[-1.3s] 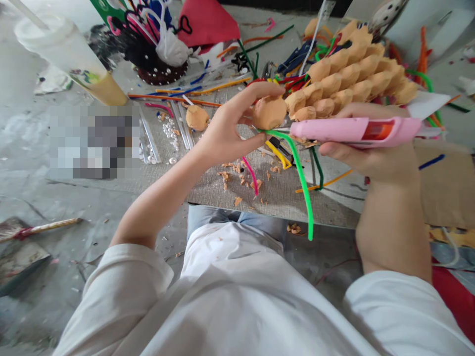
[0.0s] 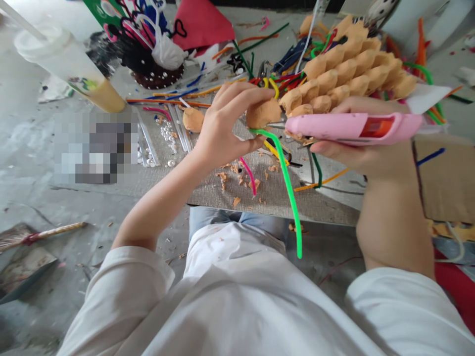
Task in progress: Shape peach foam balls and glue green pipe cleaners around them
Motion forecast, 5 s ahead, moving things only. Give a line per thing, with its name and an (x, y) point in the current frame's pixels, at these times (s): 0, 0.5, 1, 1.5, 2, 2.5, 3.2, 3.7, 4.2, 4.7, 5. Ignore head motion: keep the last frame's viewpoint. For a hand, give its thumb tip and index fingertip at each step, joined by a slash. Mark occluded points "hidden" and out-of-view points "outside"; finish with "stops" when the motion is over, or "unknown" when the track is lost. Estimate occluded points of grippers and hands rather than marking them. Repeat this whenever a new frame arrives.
pink hot glue gun: (349, 128) (352, 124) (357, 121) (363, 117) (370, 113) (370, 112) (371, 110) (291, 136) (298, 146) stops
peach foam ball: (263, 114) (264, 115) (266, 115) (266, 115) (266, 114) (265, 112) (266, 112) (257, 105) (255, 115) (260, 126) (263, 134)
bright green pipe cleaner: (288, 180) (271, 185) (257, 185) (247, 183) (242, 183) (236, 182) (235, 179) (265, 203) (375, 115) (395, 79) (421, 73)
left hand: (271, 136)/(275, 95) (268, 138)/(273, 95) (272, 132)/(274, 98) (269, 136)/(275, 94) (268, 135)/(270, 92) (264, 137)/(268, 88) (267, 140)/(268, 85) (265, 134)/(265, 85) (261, 128)/(265, 94) (257, 145)/(274, 104) (262, 153)/(277, 113)
right hand: (302, 149)/(330, 142) (305, 146)/(329, 138) (309, 143)/(331, 136) (311, 138)/(331, 133) (321, 134)/(328, 122) (322, 134)/(320, 114) (322, 132)/(317, 115) (285, 167)/(293, 130) (298, 117)/(302, 114) (324, 93)/(339, 95) (326, 94)/(348, 95)

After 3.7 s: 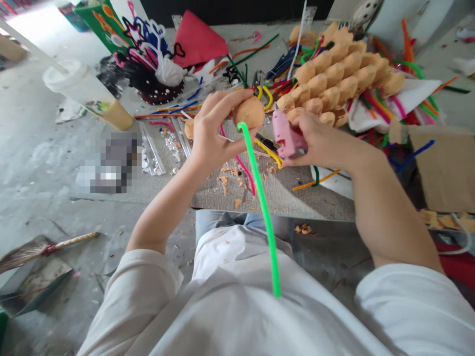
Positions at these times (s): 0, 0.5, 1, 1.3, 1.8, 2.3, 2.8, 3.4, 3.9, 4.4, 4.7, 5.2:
pink hot glue gun: (286, 138) (283, 148) stops
peach foam ball: (249, 114) (249, 122) (252, 132) (254, 140) (255, 156) (249, 167) (239, 178) (237, 180) (249, 157) (246, 157) (251, 148) (254, 140)
bright green pipe cleaner: (263, 203) (352, 117) (356, 87) (372, 83) (390, 84) (400, 80) (377, 98) (336, 111) (336, 115) (355, 115) (354, 106) (327, 114)
left hand: (258, 138)/(255, 96) (255, 134)/(256, 103) (252, 149)/(262, 113) (256, 156)/(263, 121) (265, 182)/(264, 136) (256, 191)/(247, 145) (250, 213)/(227, 167) (242, 206)/(219, 169) (242, 185)/(234, 169) (220, 199)/(204, 106) (259, 169)/(270, 138) (257, 158)/(264, 130)
right hand: (283, 167)/(288, 133) (282, 123)/(285, 120) (296, 104)/(311, 104) (298, 105)/(318, 103) (287, 121)/(304, 121) (277, 137)/(299, 135) (266, 174)/(282, 156) (248, 165)/(257, 147) (264, 142)/(268, 134) (257, 156)/(268, 141) (254, 161)/(260, 148) (274, 146)/(275, 136)

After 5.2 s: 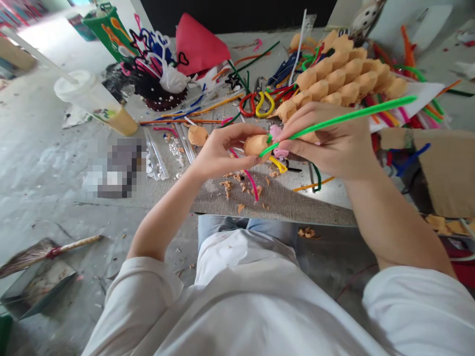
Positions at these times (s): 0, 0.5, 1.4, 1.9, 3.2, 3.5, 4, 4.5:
pink hot glue gun: (279, 144) (279, 144) (339, 128) (348, 120) (333, 141) (337, 140) (340, 137) (340, 136)
peach foam ball: (257, 145) (255, 146) (257, 139) (253, 135) stops
bright green pipe cleaner: (330, 122) (325, 93) (309, 171) (292, 176) (303, 173) (304, 174) (300, 176) (291, 176)
left hand: (260, 164)/(266, 136) (258, 163)/(268, 133) (259, 160)/(253, 128) (258, 157)/(242, 124) (257, 156)/(237, 118) (257, 154)/(238, 117) (258, 156)/(240, 118) (255, 154)/(239, 124)
right hand: (277, 152)/(278, 143) (281, 146)/(276, 128) (293, 162)/(283, 154) (319, 146)/(303, 155) (299, 162)/(319, 157) (301, 159)/(311, 154) (306, 157)/(310, 150) (309, 154)/(307, 144)

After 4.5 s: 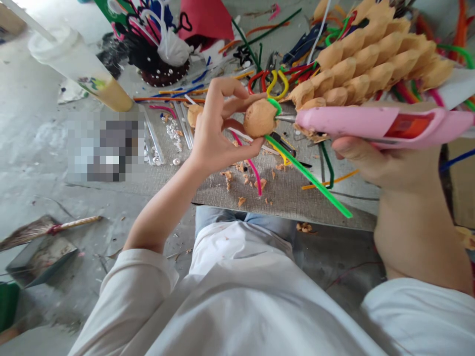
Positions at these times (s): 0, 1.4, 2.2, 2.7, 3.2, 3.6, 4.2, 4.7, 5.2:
pink hot glue gun: (377, 125) (372, 122) (329, 121) (308, 121) (315, 105) stops
peach foam ball: (260, 118) (262, 121) (265, 125) (260, 123) (271, 140) (275, 146) (273, 145) (277, 153) (279, 159)
bright green pipe cleaner: (304, 171) (282, 160) (283, 163) (322, 156) (353, 127) (344, 124) (350, 131) (339, 121) (319, 123)
left hand: (263, 142)/(248, 102) (259, 144)/(259, 106) (256, 145)/(268, 105) (263, 142)/(255, 115) (267, 159)/(270, 132) (267, 165)/(276, 140) (269, 164)/(276, 137) (273, 178)/(281, 142) (268, 188)/(275, 149)
right hand: (329, 146)/(329, 134) (325, 148)/(336, 110) unknown

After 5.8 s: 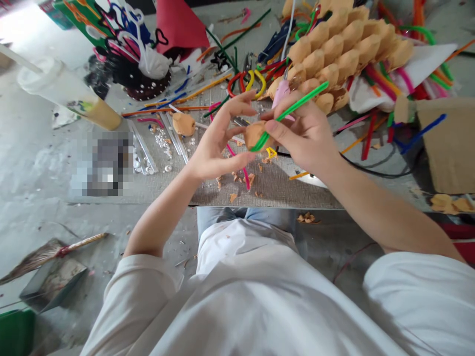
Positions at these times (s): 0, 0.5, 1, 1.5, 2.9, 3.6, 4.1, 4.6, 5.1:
pink hot glue gun: (282, 99) (282, 99) (282, 99) (282, 99) (288, 107) (302, 110) (318, 113) (313, 119) (314, 119)
peach foam ball: (257, 135) (256, 136) (258, 129) (254, 135) (221, 111) (233, 115) (236, 115) stops
bright green pipe cleaner: (286, 113) (281, 120) (284, 115) (273, 127) (209, 89) (250, 122) (260, 131) stops
left hand: (255, 164)/(259, 117) (255, 158)/(267, 117) (259, 154)/(268, 109) (260, 166)/(271, 115) (230, 119)/(209, 98) (242, 139)/(241, 100) (244, 144)/(227, 93) (243, 146)/(229, 95) (245, 145)/(230, 98)
right hand: (265, 129)/(268, 123) (259, 134)/(265, 132) (267, 126)/(270, 123) (256, 143)/(264, 134) (267, 134)/(264, 120) unknown

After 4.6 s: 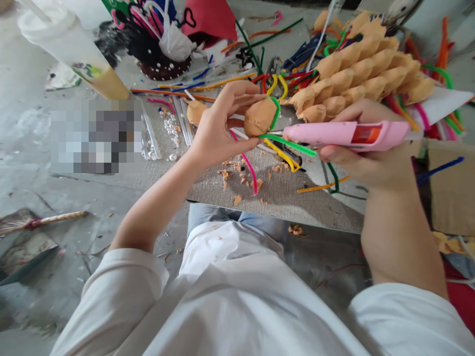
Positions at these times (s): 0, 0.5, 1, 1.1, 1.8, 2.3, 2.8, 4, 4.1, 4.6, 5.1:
pink hot glue gun: (343, 135) (345, 136) (352, 134) (350, 135) (356, 130) (359, 127) (376, 92) (302, 128) stops
peach foam ball: (260, 117) (260, 117) (261, 118) (262, 118) (261, 119) (261, 120) (262, 123) (275, 144) (276, 144) (278, 137) (276, 132)
bright green pipe cleaner: (281, 139) (281, 140) (281, 137) (281, 137) (281, 135) (281, 138) (280, 138) (289, 148) (289, 148) (286, 145) (281, 135)
left hand: (260, 149)/(257, 94) (261, 148)/(257, 96) (264, 150)/(256, 97) (263, 150)/(257, 98) (261, 143)/(257, 95) (264, 144)/(261, 91) (263, 150)/(264, 104) (269, 172)/(283, 128) (268, 170)/(284, 129) (267, 158)/(288, 120) (271, 151)/(282, 119)
right hand: (313, 153)/(329, 139) (312, 153)/(335, 140) (317, 151)/(342, 138) (316, 151)/(340, 138) (321, 151)/(336, 133) (326, 147)/(331, 129) (330, 147)/(363, 81) (313, 127)/(310, 135) (312, 128)/(310, 136) (306, 122)/(302, 130) (311, 117)/(303, 128)

